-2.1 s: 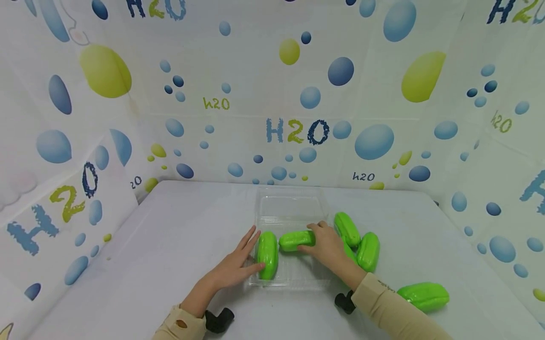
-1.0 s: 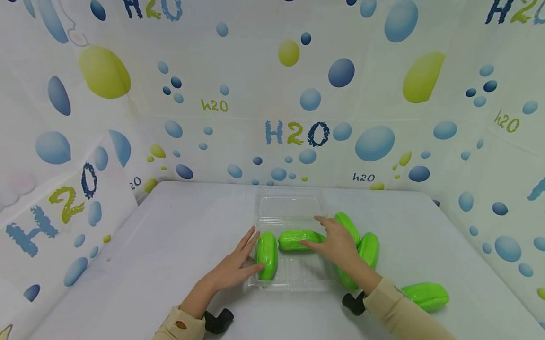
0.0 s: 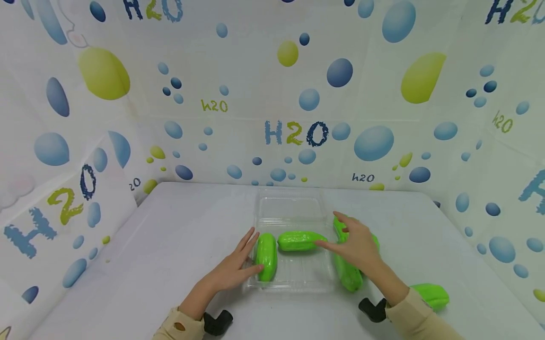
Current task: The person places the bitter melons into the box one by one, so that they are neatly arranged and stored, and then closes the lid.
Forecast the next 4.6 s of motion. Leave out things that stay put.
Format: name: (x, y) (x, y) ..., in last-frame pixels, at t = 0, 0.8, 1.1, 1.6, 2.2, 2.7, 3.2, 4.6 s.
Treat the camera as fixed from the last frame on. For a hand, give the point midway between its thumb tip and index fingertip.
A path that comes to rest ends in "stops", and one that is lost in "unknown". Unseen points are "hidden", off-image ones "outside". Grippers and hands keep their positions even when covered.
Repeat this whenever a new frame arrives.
right hand: (318, 228) (341, 230) (349, 232) (361, 238) (376, 247) (388, 253) (397, 264) (407, 291)

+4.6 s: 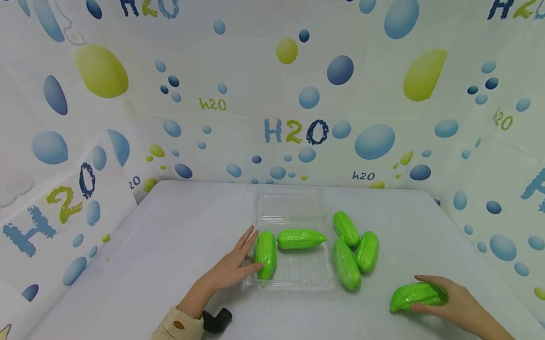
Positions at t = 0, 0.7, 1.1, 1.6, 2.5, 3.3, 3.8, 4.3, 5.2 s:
green bitter melon: (418, 297) (417, 283) (409, 272) (402, 264) (381, 254) (352, 246) (336, 245) (323, 245) (306, 253)
right hand: (407, 291) (408, 279) (402, 268) (395, 260) (372, 248) (344, 242) (328, 240) (314, 241) (297, 251)

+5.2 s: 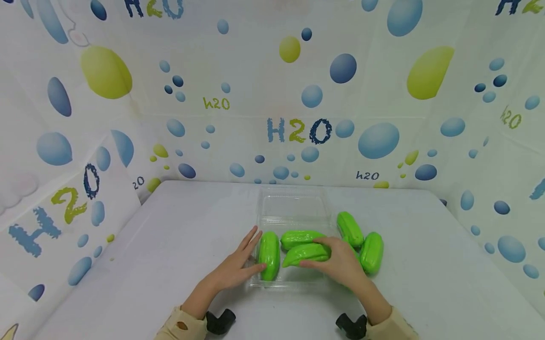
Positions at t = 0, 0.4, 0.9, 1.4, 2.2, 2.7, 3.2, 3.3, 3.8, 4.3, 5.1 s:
right hand: (300, 251) (297, 255) (297, 255) (298, 253) (302, 254) (300, 254) (304, 251) (305, 249) (316, 243) (329, 240) (347, 240)

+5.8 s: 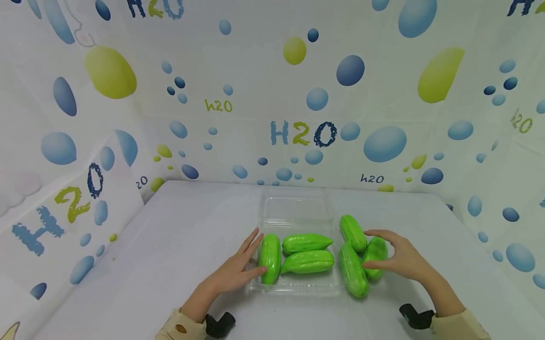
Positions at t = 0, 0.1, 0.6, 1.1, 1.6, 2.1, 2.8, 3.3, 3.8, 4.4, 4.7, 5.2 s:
green bitter melon: (375, 258) (375, 258) (375, 258) (374, 259) (375, 259) (378, 258) (385, 255) (379, 253) (366, 251) (351, 254) (343, 257) (332, 260)
right hand: (358, 248) (359, 249) (362, 249) (363, 250) (369, 255) (371, 255) (379, 252) (373, 249) (360, 248) (344, 252) (335, 255) (323, 258)

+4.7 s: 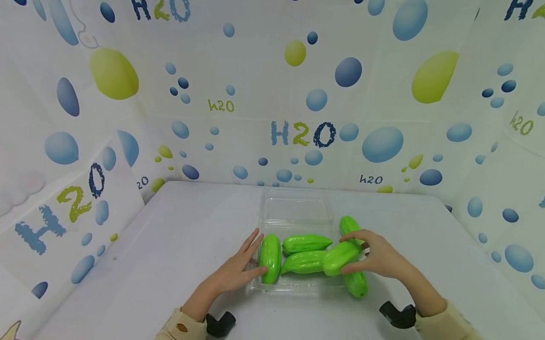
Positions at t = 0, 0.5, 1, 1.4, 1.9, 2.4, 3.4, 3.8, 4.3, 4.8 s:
green bitter melon: (342, 257) (332, 260) (324, 264) (318, 268) (309, 273) stops
right hand: (334, 255) (323, 258) (315, 261) (309, 265) (305, 271) (301, 274) (305, 258) (312, 247) (325, 238) (338, 232)

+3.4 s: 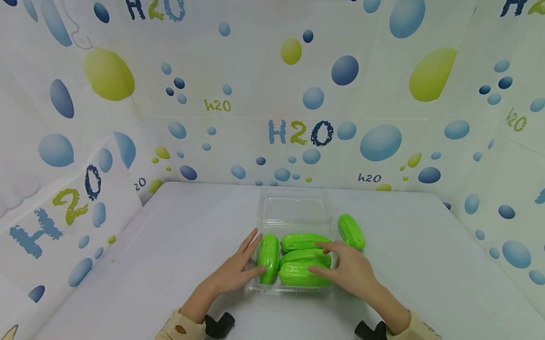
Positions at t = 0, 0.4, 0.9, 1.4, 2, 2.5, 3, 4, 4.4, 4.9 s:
right hand: (304, 257) (311, 245) (324, 236) (336, 230) (346, 226) (349, 224) (349, 230) (349, 231) (350, 227) (347, 223)

